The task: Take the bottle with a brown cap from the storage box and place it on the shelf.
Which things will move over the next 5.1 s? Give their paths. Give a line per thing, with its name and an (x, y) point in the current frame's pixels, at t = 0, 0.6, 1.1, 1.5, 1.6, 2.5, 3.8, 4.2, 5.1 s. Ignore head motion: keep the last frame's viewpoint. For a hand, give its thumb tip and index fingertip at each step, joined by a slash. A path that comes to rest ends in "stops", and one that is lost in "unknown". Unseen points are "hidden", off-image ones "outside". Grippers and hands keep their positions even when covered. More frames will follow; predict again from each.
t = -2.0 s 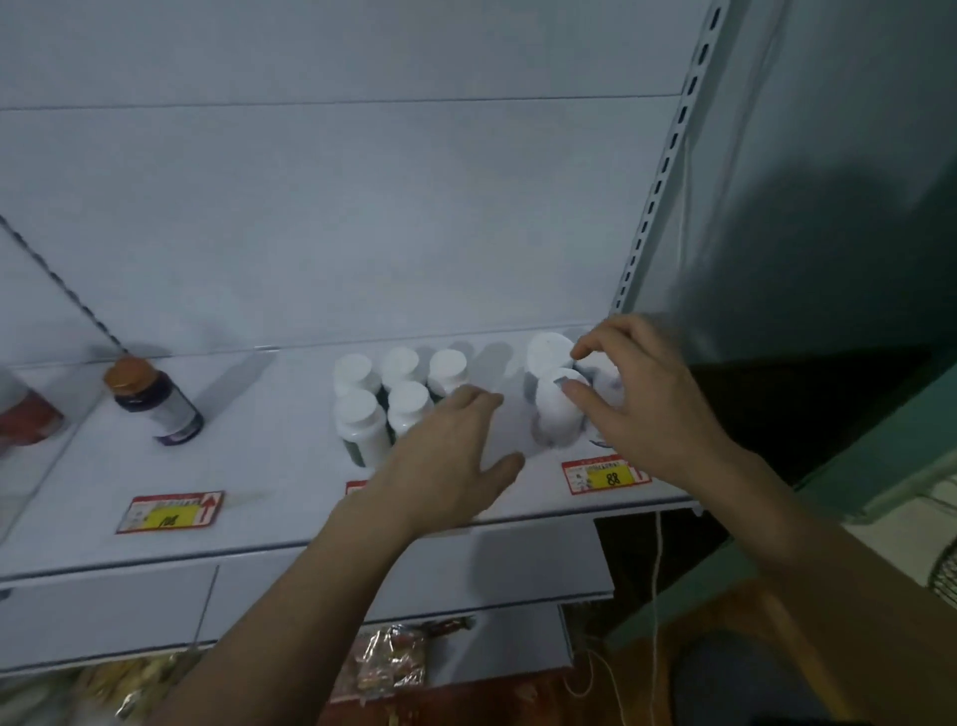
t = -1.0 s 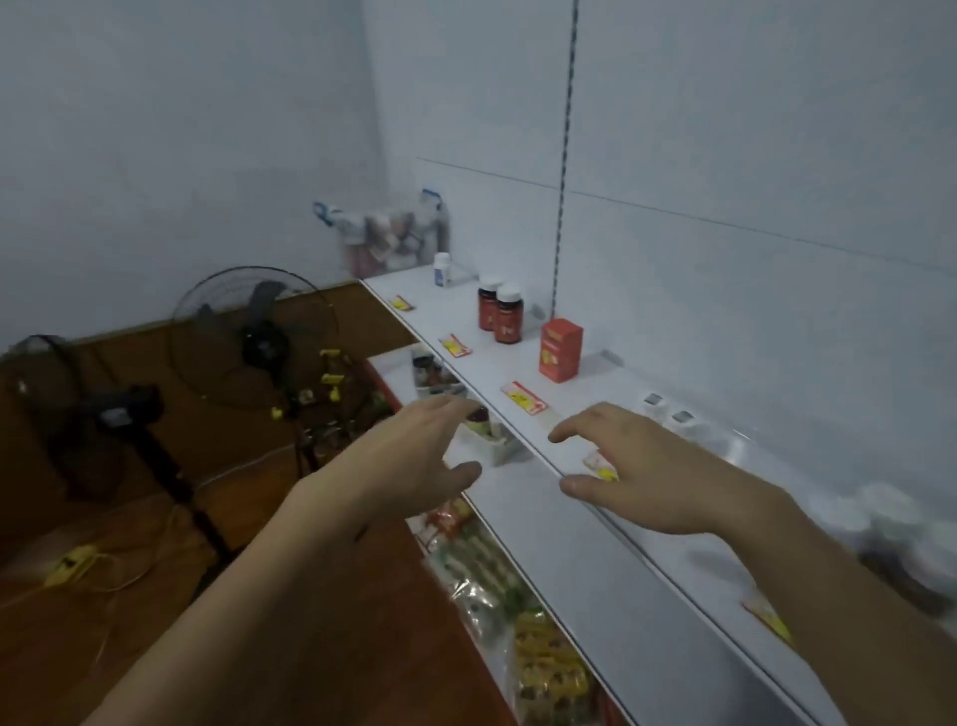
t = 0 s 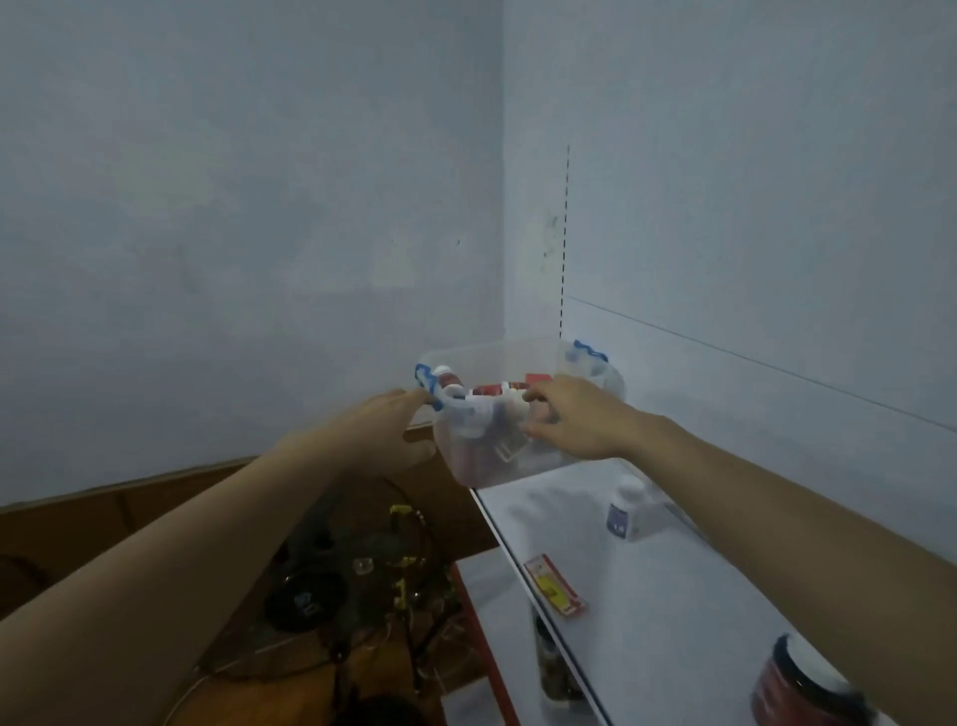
white bottle with red label: (447, 382) (457, 362) (463, 351) (462, 327) (462, 327) (472, 308) (704, 478) outside hidden
white bottle with red label: hidden (487, 388) (487, 388) (487, 388) (487, 388) (546, 344) (894, 696) hidden hidden
left hand: (435, 439)/(440, 397) (430, 338)/(435, 342) (449, 328)/(452, 328) (475, 346)/(469, 330) (475, 346)/(468, 332) (491, 323)/(499, 317) (725, 469)/(782, 539) outside unknown
right hand: (523, 422)/(522, 402) (442, 360)/(449, 351) (464, 341)/(469, 331) (483, 324)/(491, 309) (492, 355)/(492, 336) (559, 345)/(571, 333) outside unknown

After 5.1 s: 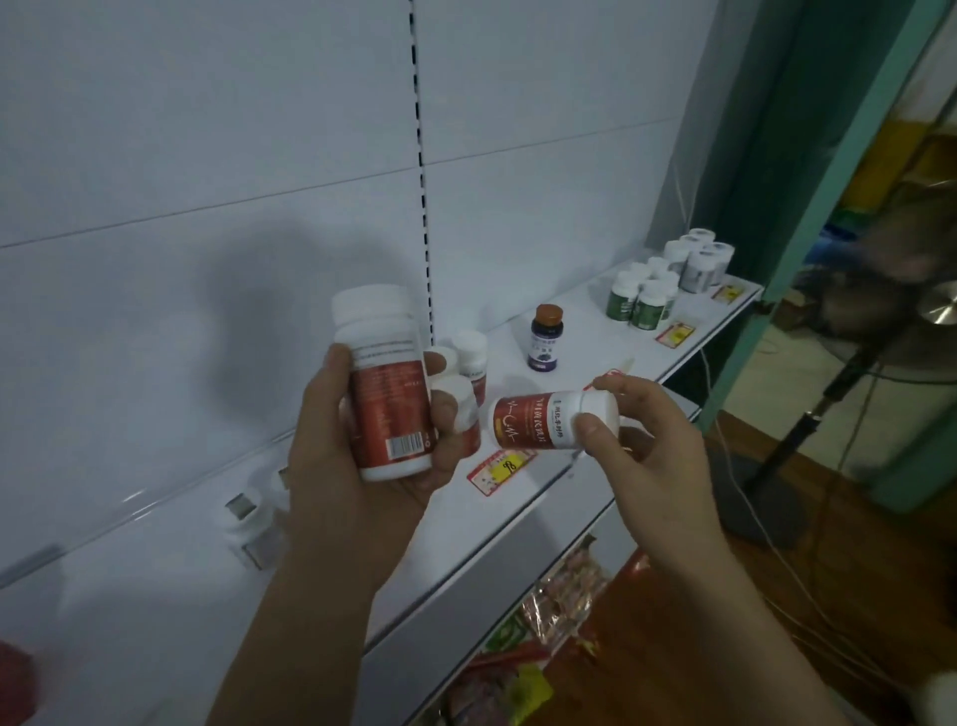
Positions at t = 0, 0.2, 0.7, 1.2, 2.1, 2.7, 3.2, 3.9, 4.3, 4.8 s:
white bottle with red label: (384, 382) (423, 317) (425, 288) (441, 301) (423, 272) (425, 321) (428, 330) (434, 331) (434, 331) hidden
white bottle with red label: (550, 421) (544, 382) (502, 383) (496, 385) (499, 386) (499, 386) (499, 386) (499, 386) (499, 386) hidden
left hand: (349, 355)/(441, 363) (391, 298)/(458, 310) (396, 270)/(444, 282) (405, 290)/(464, 300) (426, 459)/(372, 402) (442, 462)/(382, 394) (444, 460)/(382, 393) (438, 451)/(380, 387) (248, 453)/(158, 394) unknown
right hand: (583, 418)/(594, 390) (565, 373)/(567, 345) (502, 372)/(499, 330) (495, 348)/(499, 321) (421, 273)/(391, 263) (428, 316)/(398, 324) (437, 330)/(409, 348) (438, 328)/(394, 333) (330, 362)/(256, 329) outside

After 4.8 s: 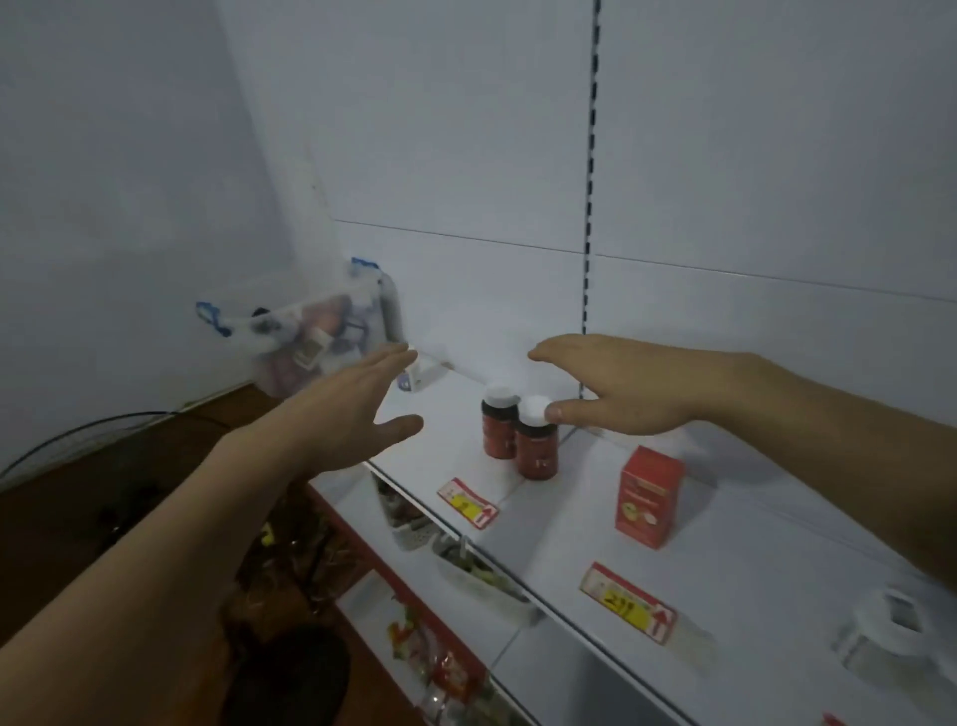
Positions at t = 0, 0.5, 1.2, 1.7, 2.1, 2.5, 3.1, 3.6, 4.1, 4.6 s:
white bottle with red label: hidden hidden (306, 308) (284, 286) (246, 261) (244, 259) (232, 238) (300, 297) (356, 343) (496, 375)
purple bottle with brown cap: hidden hidden hidden hidden (292, 275) (312, 300) (291, 240) (355, 344) (475, 471) (575, 535)
left hand: (425, 416)/(419, 344) (280, 342)/(285, 306) (272, 295)/(270, 311) (283, 297)/(287, 268) (260, 273)/(250, 247) (252, 259)/(257, 256) (239, 233)/(244, 230) (291, 279)/(331, 293) (341, 321)/(405, 335) (481, 345)/(558, 379)
right hand: (545, 404)/(531, 344) (354, 334)/(363, 311) (319, 314)/(310, 305) (285, 297)/(282, 281) (305, 263)/(301, 265) (324, 323)/(332, 313) (317, 227)/(331, 239) (371, 322)/(395, 344) (497, 452)/(506, 479) (577, 519)/(622, 561)

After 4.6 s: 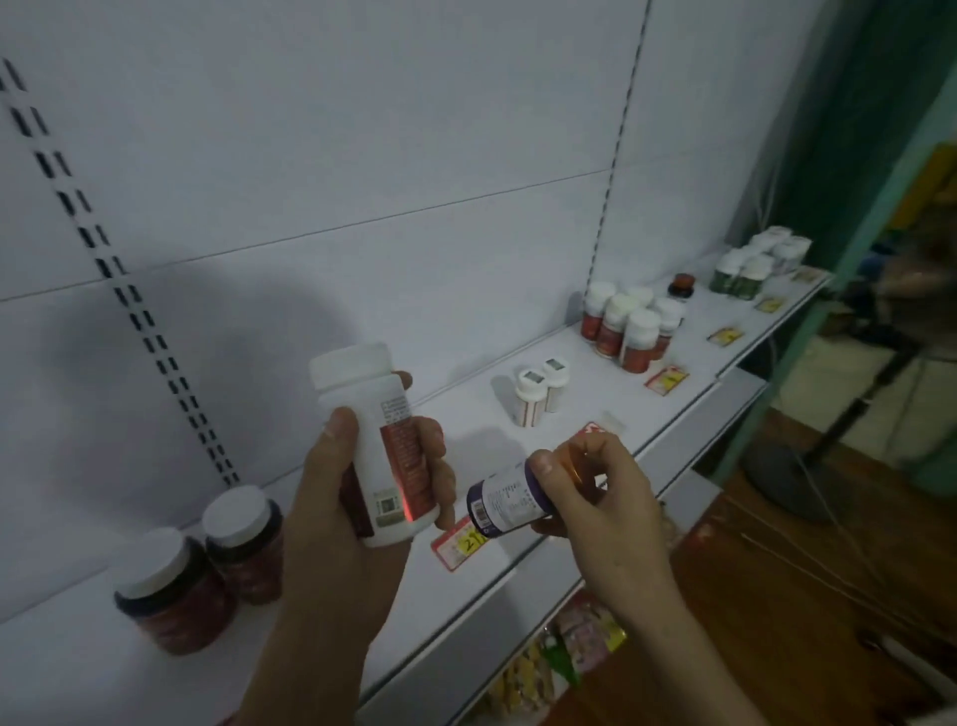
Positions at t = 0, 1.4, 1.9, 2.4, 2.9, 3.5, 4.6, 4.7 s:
white bottle with red label: (377, 445) (773, 215) (755, 214) (754, 218) (718, 215) (649, 239) (637, 275) (637, 275)
purple bottle with brown cap: (523, 491) (777, 279) (720, 286) (713, 283) stops
left hand: (369, 417)/(420, 389) (755, 213)/(746, 220) (738, 209)/(724, 218) (751, 214)/(721, 227) (722, 237)/(691, 230) (606, 367)/(566, 338) stops
right hand: (548, 465)/(555, 463) (769, 268)/(776, 267) (710, 287)/(696, 278) (720, 213)/(703, 209) (702, 212)/(682, 205) (634, 239)/(616, 229) (636, 288)/(612, 282) (635, 288)/(611, 282)

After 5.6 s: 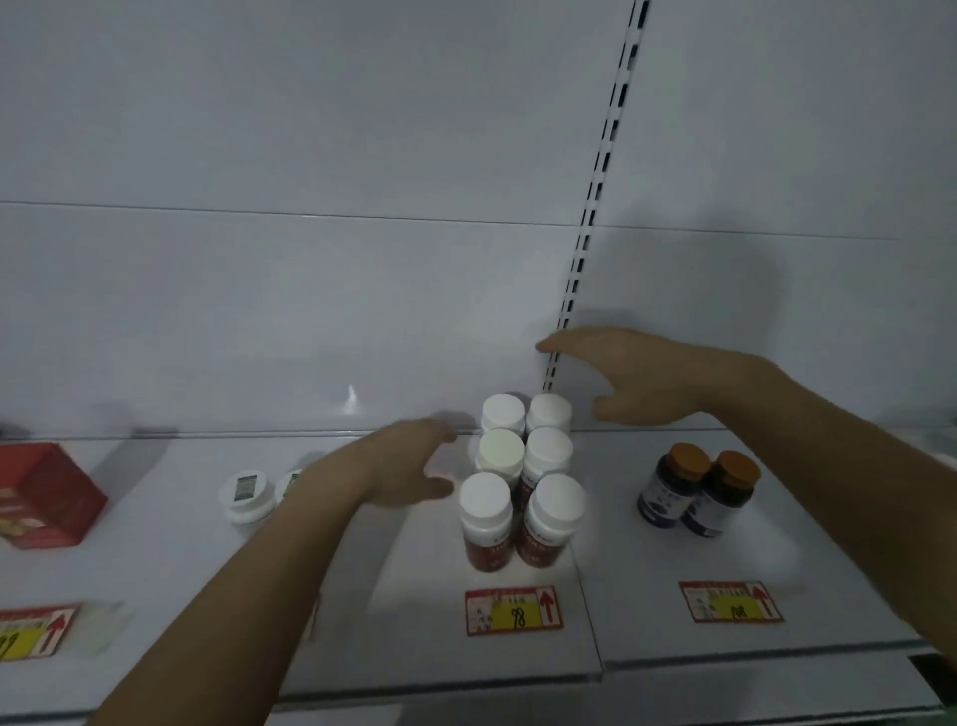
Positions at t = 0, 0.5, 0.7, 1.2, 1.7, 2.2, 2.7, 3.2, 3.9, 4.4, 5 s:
left hand: (450, 482)/(455, 424) (159, 499)/(138, 394) outside unknown
right hand: (590, 405)/(543, 341) (338, 476)/(331, 378) (137, 529)/(146, 419) outside unknown

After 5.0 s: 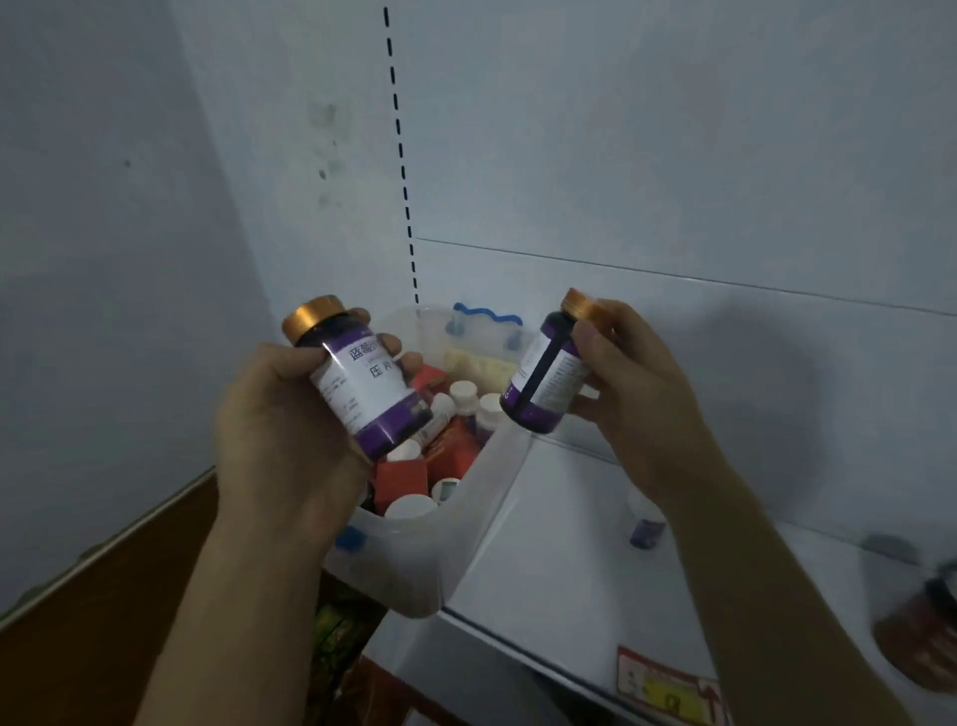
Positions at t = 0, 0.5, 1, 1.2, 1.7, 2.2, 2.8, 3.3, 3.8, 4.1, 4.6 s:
purple bottle with brown cap: (360, 379) (812, 721) hidden hidden hidden hidden hidden hidden hidden hidden hidden
purple bottle with brown cap: (550, 364) outside hidden hidden hidden hidden hidden hidden hidden hidden hidden
left hand: (338, 368)/(377, 322) (846, 599)/(858, 573) unknown
right hand: (570, 327)/(561, 318) outside unknown

